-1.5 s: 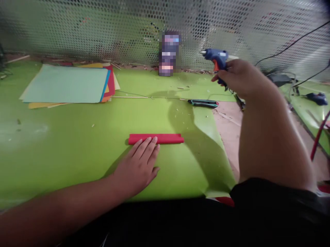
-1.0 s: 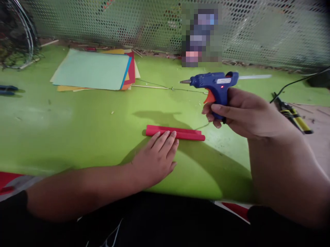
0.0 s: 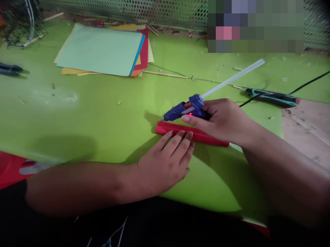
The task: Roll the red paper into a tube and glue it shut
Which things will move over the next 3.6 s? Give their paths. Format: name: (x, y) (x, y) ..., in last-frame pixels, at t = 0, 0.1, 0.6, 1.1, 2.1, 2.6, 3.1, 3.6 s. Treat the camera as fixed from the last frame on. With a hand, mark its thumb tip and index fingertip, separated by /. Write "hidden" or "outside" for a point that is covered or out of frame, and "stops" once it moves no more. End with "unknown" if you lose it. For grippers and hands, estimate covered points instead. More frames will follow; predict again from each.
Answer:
blue hot glue gun: (187, 110) (186, 110) (186, 112) (186, 110) (186, 110) (189, 112) (188, 113) (199, 110)
right hand: (180, 118)/(197, 124) (178, 119)/(198, 125) (179, 120)/(202, 125) (180, 119)/(205, 125) (179, 118)/(205, 125) (183, 120)/(211, 126) (183, 122)/(208, 127) (189, 124)/(196, 123)

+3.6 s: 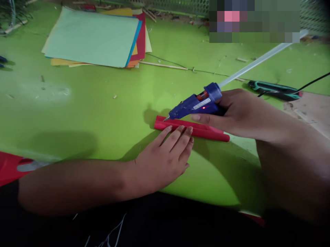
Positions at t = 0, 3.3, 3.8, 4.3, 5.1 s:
blue hot glue gun: (200, 103) hidden (224, 119) (234, 122) hidden

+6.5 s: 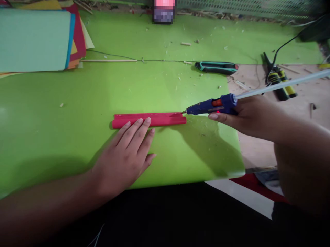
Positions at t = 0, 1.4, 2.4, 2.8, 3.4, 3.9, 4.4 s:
red paper tube: (150, 119) (149, 120) (149, 119) (149, 118) (149, 115) (149, 110) (149, 117)
left hand: (153, 153)/(153, 130) (154, 154)/(153, 129) (155, 153)/(152, 124) (152, 151)/(148, 125) (153, 146)/(147, 118) (151, 135)/(147, 108) (140, 127)/(144, 115)

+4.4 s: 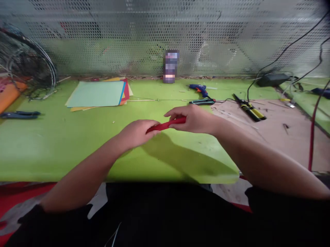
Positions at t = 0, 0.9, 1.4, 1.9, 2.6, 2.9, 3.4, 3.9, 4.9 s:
red paper tube: (164, 126) (167, 123) (167, 117) (169, 119) (169, 122) (170, 122) (167, 122) (166, 104) (168, 105)
left hand: (159, 131)/(160, 127) (165, 130)/(164, 130) (166, 127)/(164, 126) (167, 128)/(166, 127) (167, 131)/(166, 128) (165, 131)/(165, 128) (161, 130)/(160, 127) (145, 107)/(136, 103) (145, 109)/(141, 109)
right hand: (173, 126)/(165, 118) (183, 105)/(179, 99) (169, 122)/(164, 121) (170, 117)/(169, 119) (189, 101)/(185, 106) (188, 105)/(188, 109) (183, 114)/(183, 116) (190, 103)/(190, 106) (190, 100)/(189, 105)

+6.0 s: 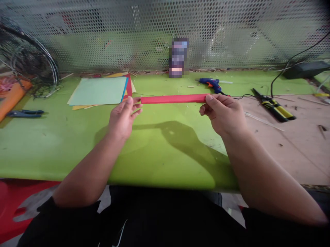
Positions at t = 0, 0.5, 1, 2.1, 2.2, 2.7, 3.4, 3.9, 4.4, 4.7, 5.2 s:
red paper tube: (174, 99) (172, 110) (165, 142) (169, 130) (168, 130) (170, 129) (170, 129) (169, 129) (170, 132) (173, 128) (180, 127)
left hand: (132, 98)/(135, 102) (123, 92)/(122, 114) (168, 149)/(172, 141) (174, 136)/(171, 136) (174, 135)/(171, 136) (174, 135)/(174, 137) (174, 136)/(174, 136) (175, 139)/(174, 136) (177, 143)/(174, 140) (174, 139)/(171, 137) (174, 142)/(175, 144)
right hand: (205, 95)/(204, 100) (201, 100)/(200, 105) (182, 120)/(180, 123) (169, 128)/(168, 130) (169, 127)/(168, 130) (182, 110)/(179, 120) (180, 113)/(175, 121) (172, 123)/(168, 128) (169, 129)/(167, 136) (174, 119)/(170, 127) (176, 136)/(169, 126)

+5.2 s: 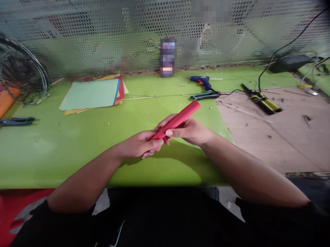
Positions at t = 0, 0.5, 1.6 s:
red paper tube: (171, 126) (171, 120) (146, 106)
left hand: (166, 141)/(167, 143) (164, 135)/(164, 134) (146, 114)/(151, 121)
right hand: (165, 134)/(160, 125) (168, 124)/(166, 117) (172, 78)/(178, 73)

